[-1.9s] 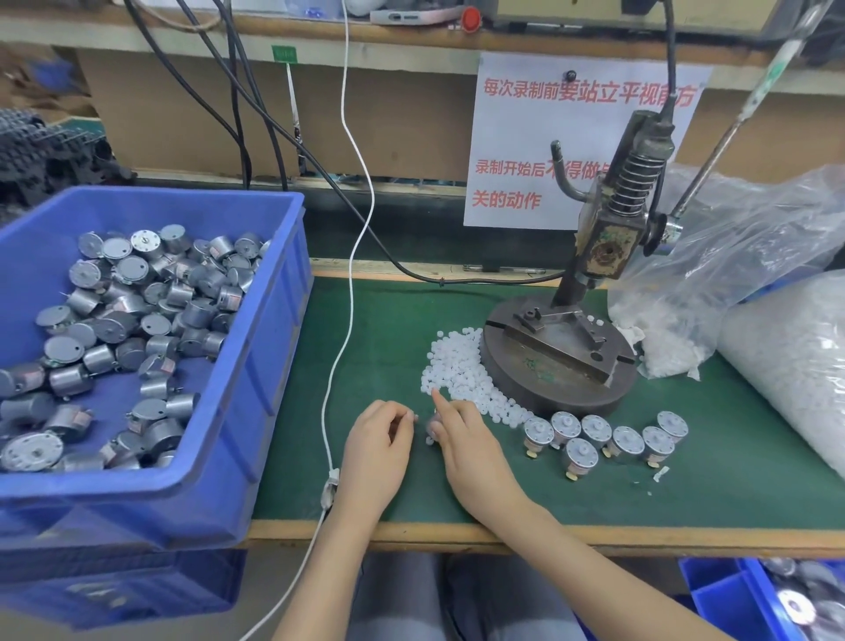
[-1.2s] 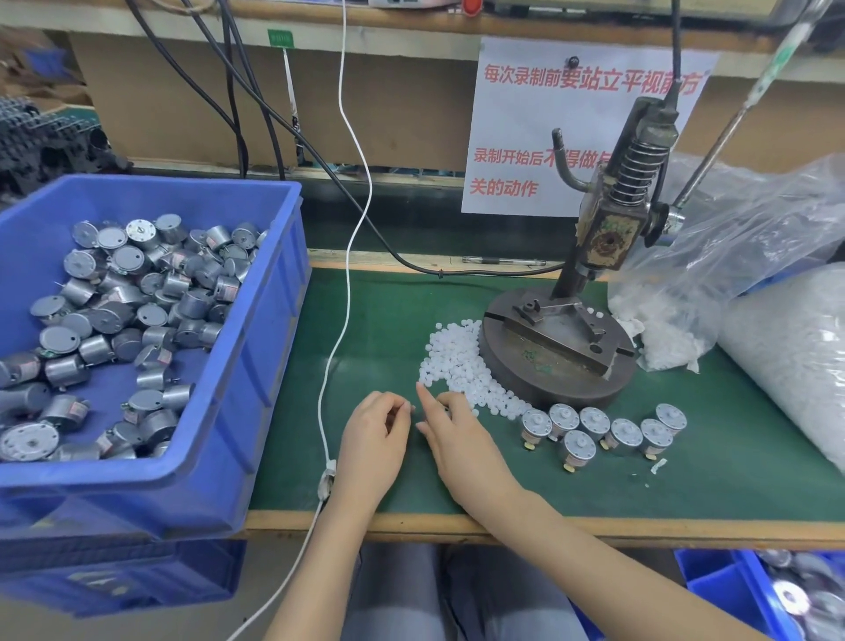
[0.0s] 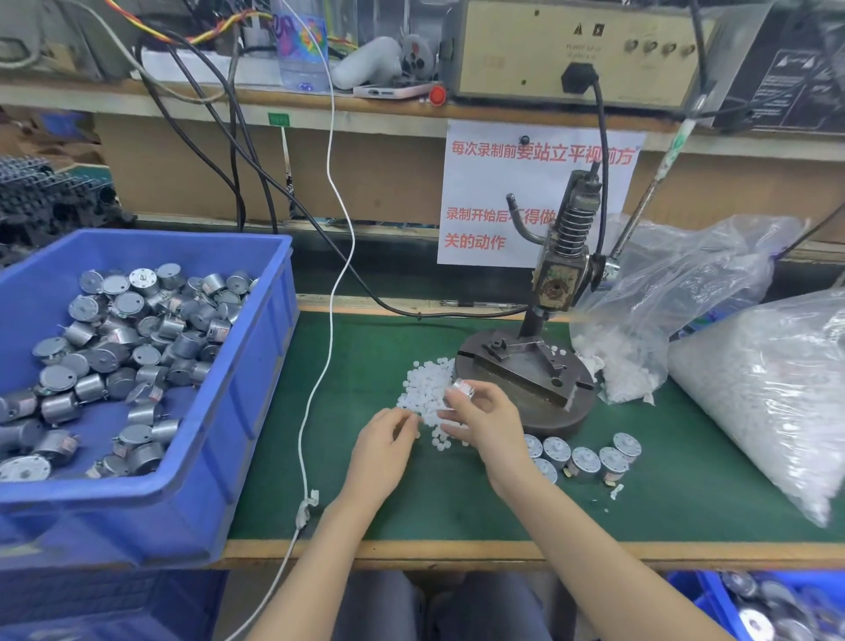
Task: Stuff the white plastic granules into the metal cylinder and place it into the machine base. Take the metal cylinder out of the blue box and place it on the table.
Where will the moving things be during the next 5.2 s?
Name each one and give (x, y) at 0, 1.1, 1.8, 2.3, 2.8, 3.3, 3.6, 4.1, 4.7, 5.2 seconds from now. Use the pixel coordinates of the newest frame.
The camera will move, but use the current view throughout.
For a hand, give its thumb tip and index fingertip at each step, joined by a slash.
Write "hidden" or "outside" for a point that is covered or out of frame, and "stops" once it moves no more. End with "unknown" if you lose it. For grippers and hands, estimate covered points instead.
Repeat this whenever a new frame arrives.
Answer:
small metal cylinder: (461, 391) (529, 347) (532, 350) (532, 350) (531, 350) (475, 445) (478, 457) stops
metal press lever: (659, 176) (659, 176) (662, 177) (689, 246) (668, 177) stops
left hand: (410, 417)/(424, 425) (386, 410)/(401, 418) (388, 412)/(403, 421) (389, 414)/(405, 421) (389, 413)/(406, 420) (389, 414)/(404, 423) (390, 414)/(405, 421) (343, 315)/(361, 324) (195, 378)/(163, 348) (214, 374)/(200, 334)
right hand: (445, 392)/(453, 385) (517, 349)/(541, 348) (615, 249)/(633, 215) (605, 253)/(615, 260) (523, 356)/(539, 338) (458, 456)/(474, 435) (468, 486)/(470, 433) (381, 448)/(378, 420) (378, 427)/(377, 399) (382, 436)/(382, 409)

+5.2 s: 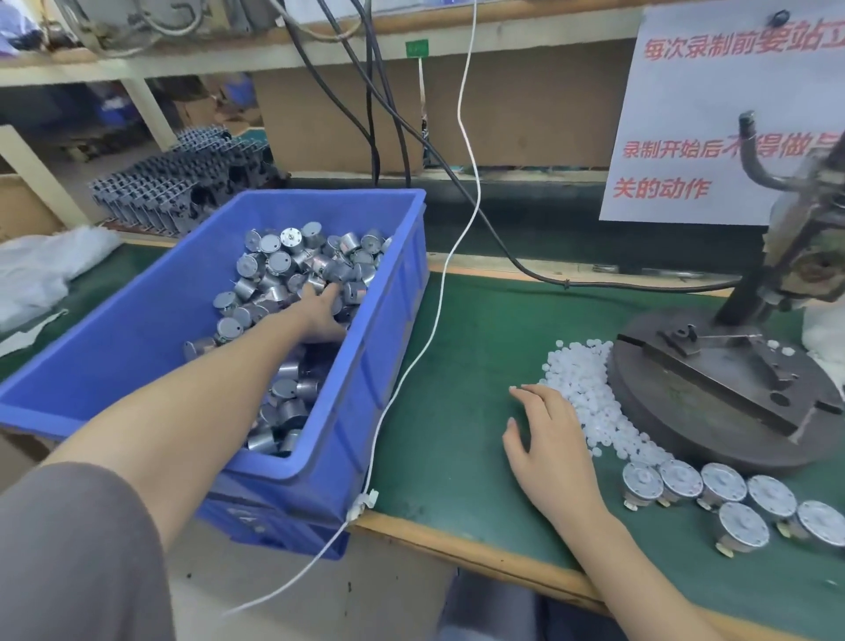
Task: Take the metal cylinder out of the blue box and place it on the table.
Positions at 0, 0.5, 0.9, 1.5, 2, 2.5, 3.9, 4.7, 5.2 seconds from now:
handful of metal cylinders: hidden hidden hidden (314, 318) (360, 157) (513, 314) (487, 344) stops
left hand: (348, 334)/(337, 293) (350, 342)/(337, 307) (351, 345)/(332, 313) (346, 312)/(321, 286) (413, 146)/(389, 105) (551, 321)/(533, 282) (362, 215)/(365, 224) (365, 289)/(342, 277) (367, 305)/(350, 308)
right hand: (514, 426)/(515, 394) (516, 428)/(516, 398) (517, 427)/(515, 404) (520, 429)/(516, 403) (518, 434)/(514, 403) (515, 448)/(511, 417) (528, 436)/(522, 411) (523, 430)/(521, 401) (526, 434)/(525, 399)

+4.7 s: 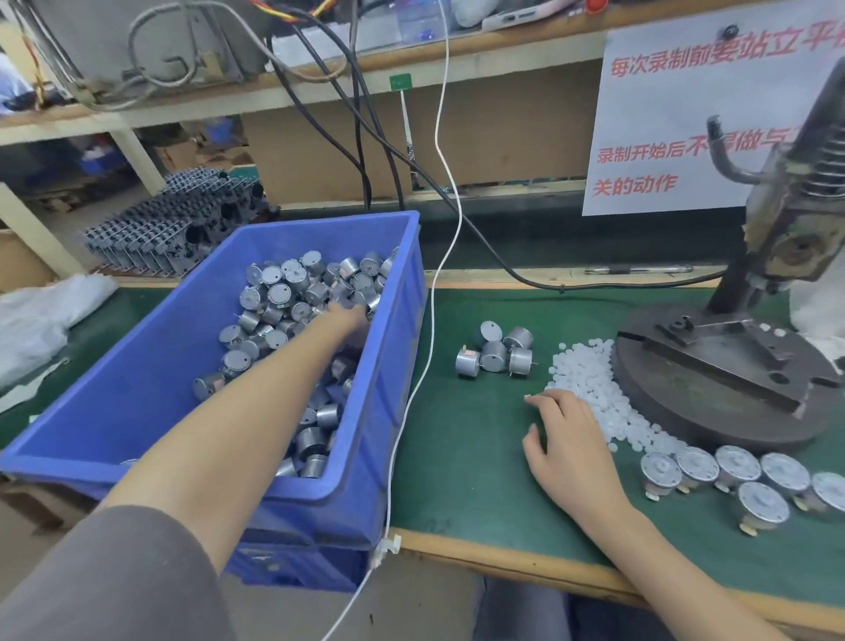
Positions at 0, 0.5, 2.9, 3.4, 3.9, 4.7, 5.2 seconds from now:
handful of metal cylinders: hidden hidden hidden hidden hidden (395, 215) (509, 397)
left hand: (369, 310)/(344, 301) (373, 325)/(355, 330) unknown
right hand: (539, 433)/(534, 405) (542, 437)/(537, 403) (547, 436)/(541, 408) (546, 438)/(539, 411) (542, 449)/(539, 419) (546, 454)/(542, 425) (549, 449)/(546, 418)

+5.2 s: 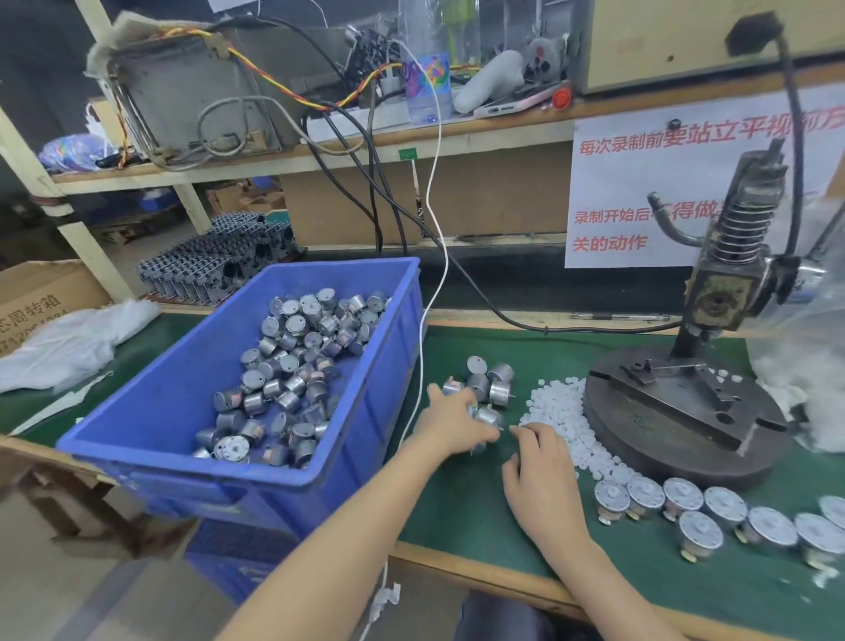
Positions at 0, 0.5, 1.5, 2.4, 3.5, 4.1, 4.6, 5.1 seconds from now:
handful of metal cylinders: (482, 423) (479, 409) (456, 416) stops
left hand: (493, 433)/(475, 412) (496, 418)/(456, 377) (395, 236)/(400, 240) (352, 387)/(324, 370) (354, 386)/(353, 380) unknown
right hand: (519, 474)/(518, 445) (516, 478)/(513, 448) (517, 460)/(513, 438) (517, 456)/(514, 433) (518, 459)/(514, 439) stops

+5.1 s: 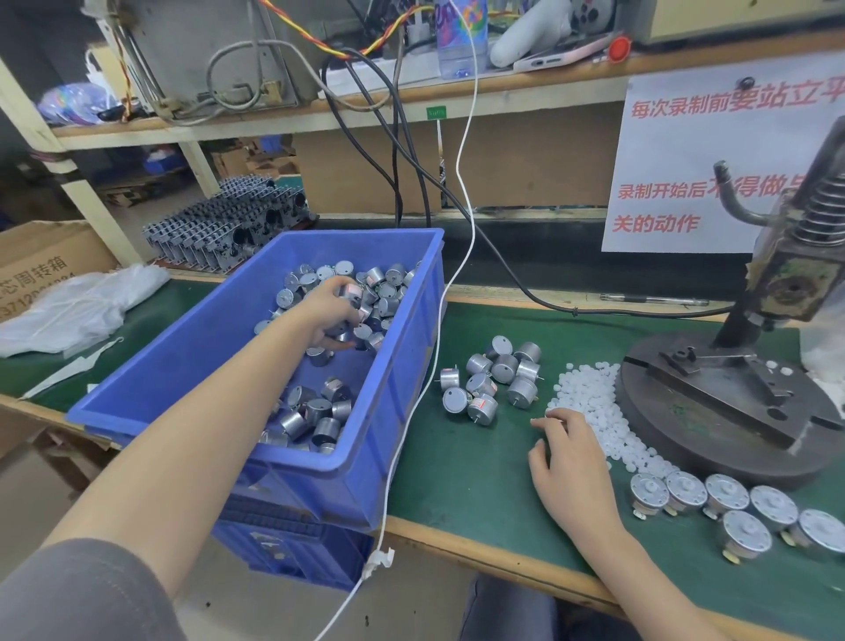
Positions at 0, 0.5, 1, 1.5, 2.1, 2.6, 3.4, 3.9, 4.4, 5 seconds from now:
handful of metal cylinders: (346, 317) (357, 333) (354, 368) (333, 318) (526, 287) (483, 337) (473, 342) stops
left hand: (352, 325)/(359, 290) (363, 347)/(377, 314) (370, 367)/(387, 342) (346, 330)/(360, 293) (499, 297)/(527, 283) (460, 338)/(486, 327) (394, 256)/(399, 263) (361, 407)/(358, 387) (352, 421)/(370, 382) (345, 415)/(367, 390)

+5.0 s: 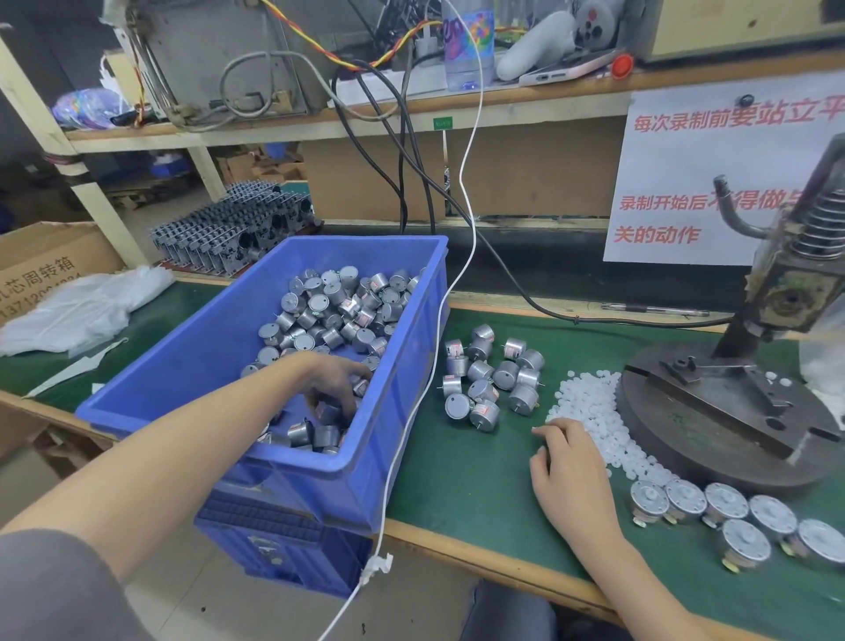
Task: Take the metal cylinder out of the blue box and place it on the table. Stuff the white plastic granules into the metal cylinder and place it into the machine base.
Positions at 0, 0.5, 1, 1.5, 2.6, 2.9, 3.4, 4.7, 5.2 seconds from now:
handful of metal cylinders: (343, 395) (348, 378) (464, 232) (563, 341) (540, 348) stops
small metal cylinder: hidden hidden hidden hidden (547, 399) (562, 442) (597, 442) (549, 463) hidden
left hand: (348, 418)/(370, 394) (359, 375)/(367, 367) (462, 252)/(490, 216) (574, 355)/(589, 331) (545, 384)/(568, 388) (557, 450)/(557, 411) (567, 453)/(563, 443) (514, 432)/(524, 428) (508, 432)/(517, 426)
right hand: (544, 455)/(541, 438) (546, 455)/(542, 436) (546, 449)/(541, 429) (548, 447)/(542, 427) (573, 434)/(576, 401) (543, 463)/(556, 410) (594, 440)/(600, 407) (546, 441)/(545, 408) (533, 450)/(535, 410)

